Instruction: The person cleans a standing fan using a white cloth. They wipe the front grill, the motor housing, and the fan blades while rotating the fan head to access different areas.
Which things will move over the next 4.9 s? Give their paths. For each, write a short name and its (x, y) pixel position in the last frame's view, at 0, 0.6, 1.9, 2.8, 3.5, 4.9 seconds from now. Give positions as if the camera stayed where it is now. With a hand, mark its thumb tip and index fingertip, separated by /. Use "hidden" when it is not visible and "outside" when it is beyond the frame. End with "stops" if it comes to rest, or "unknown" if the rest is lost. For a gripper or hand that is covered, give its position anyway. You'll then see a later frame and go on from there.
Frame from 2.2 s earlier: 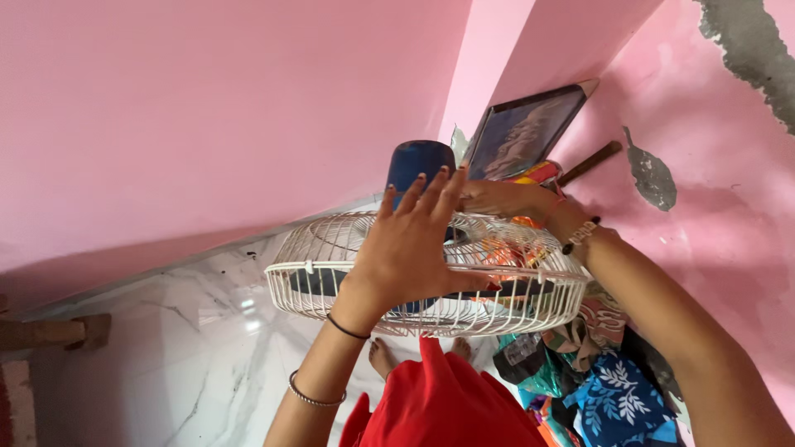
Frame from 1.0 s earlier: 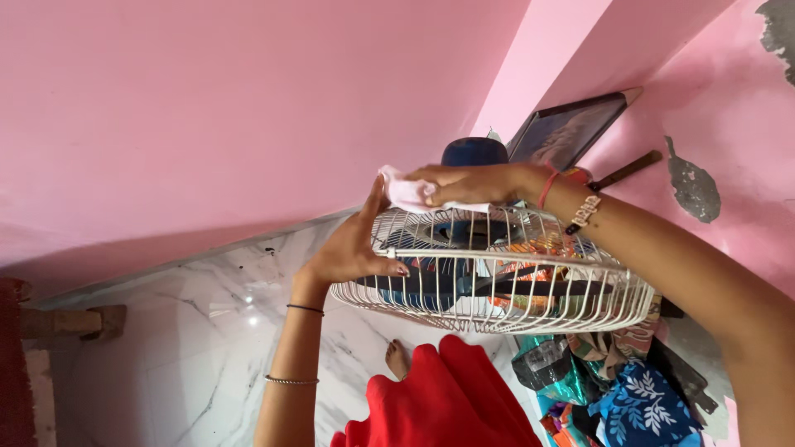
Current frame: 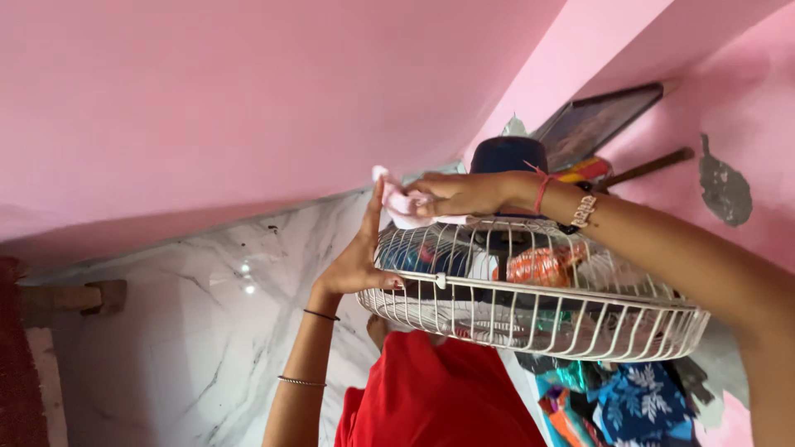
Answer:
white cloth: (402, 204) (385, 207) (413, 233) (462, 201) (574, 205) (569, 220)
blue standing fan with white grill: (527, 278) (527, 301) (525, 316) (539, 298) (558, 278) (564, 283)
left hand: (403, 287)/(377, 179) (388, 314)/(378, 207) (375, 325)/(372, 232) (419, 205)/(431, 184) (518, 312)/(524, 216) (517, 319)/(528, 219)
right hand: (419, 219)/(404, 196) (396, 212)/(388, 206) (417, 232)/(443, 240) (475, 203)/(457, 165) (563, 224)/(554, 184) (576, 235)/(547, 211)

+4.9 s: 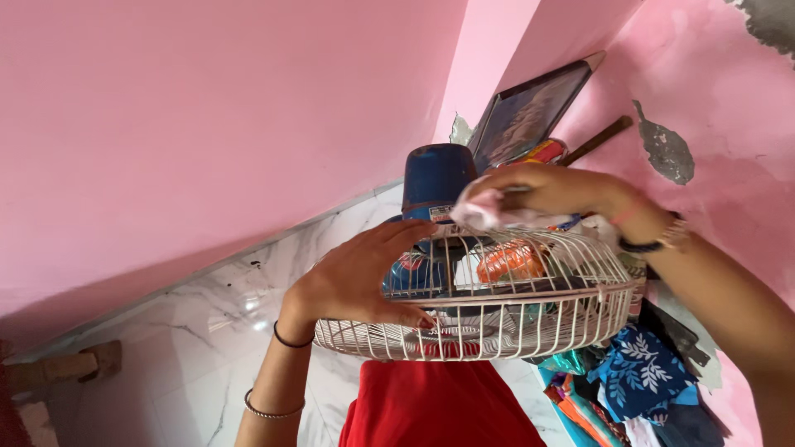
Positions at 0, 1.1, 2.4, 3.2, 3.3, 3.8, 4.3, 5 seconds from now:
white cloth: (482, 211) (529, 224) (483, 234) (484, 234) (487, 231) (502, 226) (477, 225) (454, 219)
blue standing fan with white grill: (470, 283) (459, 287) (457, 296) (456, 296) (456, 294) (465, 288) stops
left hand: (427, 330)/(429, 224) (496, 322)/(489, 235) (506, 290)/(500, 237) (507, 288)/(498, 240) (507, 286)/(495, 236) (492, 314)/(482, 232) (486, 303)/(462, 240) (455, 344)/(445, 238)
right hand: (493, 225)/(458, 207) (547, 233)/(519, 214) (482, 241)/(458, 233) (486, 236)/(463, 232) (488, 232)/(469, 228) (508, 229)/(485, 222) (489, 231)/(467, 228) (464, 227)/(439, 216)

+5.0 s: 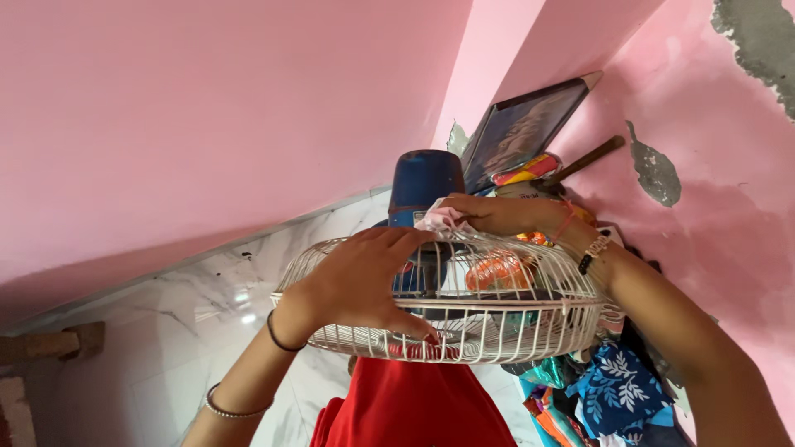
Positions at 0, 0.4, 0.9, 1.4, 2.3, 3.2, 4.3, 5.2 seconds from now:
white cloth: (443, 220) (450, 197) (417, 220) (424, 200) (424, 240) (602, 247) (539, 257) (566, 255)
blue standing fan with white grill: (440, 288) (447, 288) (433, 304) (424, 293) (415, 296) (421, 301) (428, 306) (434, 290)
left hand: (426, 338)/(428, 235) (395, 326)/(389, 225) (378, 323)/(370, 245) (372, 295)/(365, 226) (379, 284)/(371, 220) (516, 331)/(491, 236) (510, 323)/(480, 241) (561, 329)/(521, 249)
right hand: (452, 229)/(429, 216) (450, 212)/(435, 201) (428, 221)/(419, 230) (432, 212)/(408, 198) (452, 256)/(418, 252) (607, 287)/(590, 252) (543, 267)/(535, 252) (574, 279)/(574, 240)

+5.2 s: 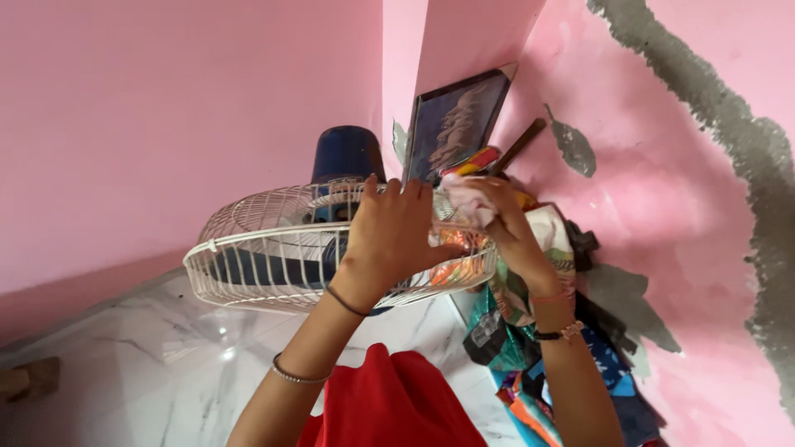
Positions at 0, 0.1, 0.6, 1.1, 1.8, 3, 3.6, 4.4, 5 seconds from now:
white cloth: (467, 199) (459, 198) (453, 195) (531, 202) (443, 200) (448, 204) (489, 229) (465, 206) (459, 204)
blue standing fan with white grill: (344, 241) (344, 243) (355, 247) (354, 249) (352, 247) (355, 245) (351, 249) stops
left hand: (461, 257)/(418, 195) (462, 258)/(416, 200) (465, 244)/(419, 198) (461, 241)/(419, 193) (466, 256)/(427, 201) (489, 261)/(453, 199) (488, 258)/(450, 203) (475, 269)/(438, 208) (480, 258)/(439, 208)
right hand: (481, 220)/(469, 183) (470, 213)/(456, 182) (477, 208)/(453, 179) (535, 207)/(529, 198) (450, 201)/(434, 186) (450, 205)/(434, 196) (499, 241)/(487, 218) (475, 218)/(460, 199) (471, 207)/(459, 192)

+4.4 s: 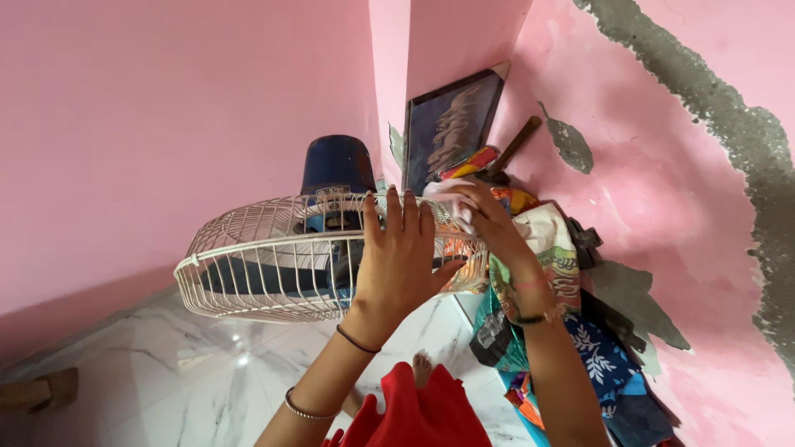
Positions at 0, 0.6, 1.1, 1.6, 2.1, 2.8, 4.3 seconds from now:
white cloth: (451, 199) (445, 198) (490, 201) (420, 186) (414, 184) (375, 186) (317, 181)
left hand: (460, 262)/(419, 201) (464, 250)/(421, 201) (447, 252)/(397, 187) (411, 247)/(351, 192) (406, 243)/(350, 188) (359, 238)/(296, 171) (349, 242)/(295, 188)
right hand: (462, 211)/(446, 192) (457, 200)/(445, 185) (505, 214)/(502, 181) (422, 183)/(402, 174) (412, 189)/(404, 177) (381, 195)/(372, 178) (330, 160)/(321, 162)

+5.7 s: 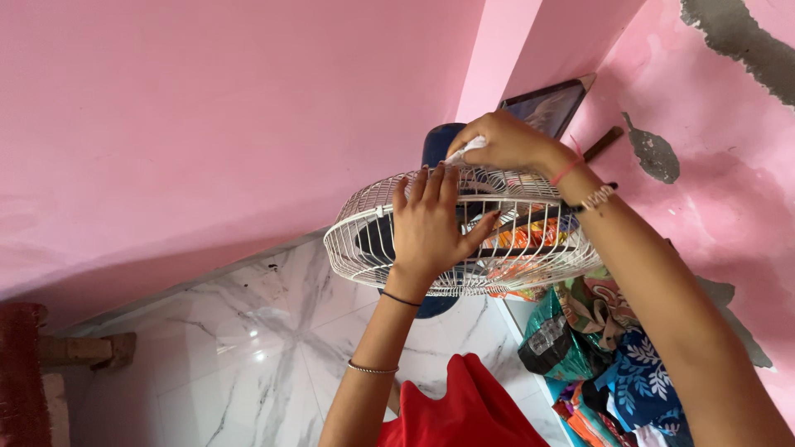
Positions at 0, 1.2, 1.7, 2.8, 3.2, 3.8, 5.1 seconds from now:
white cloth: (467, 150) (467, 157) (471, 174) (412, 154) (503, 161) (436, 208) (374, 183)
left hand: (494, 212)/(450, 167) (496, 214)/(435, 159) (498, 215)/(439, 156) (416, 256)/(366, 209) (409, 241)/(366, 198) (465, 243)/(459, 178) (373, 173)/(364, 170)
right hand: (462, 160)/(451, 154) (465, 166)/(456, 154) (468, 182)/(463, 170) (412, 158)/(408, 151) (497, 156)/(493, 145) (462, 181)/(442, 140) (400, 204)/(410, 186)

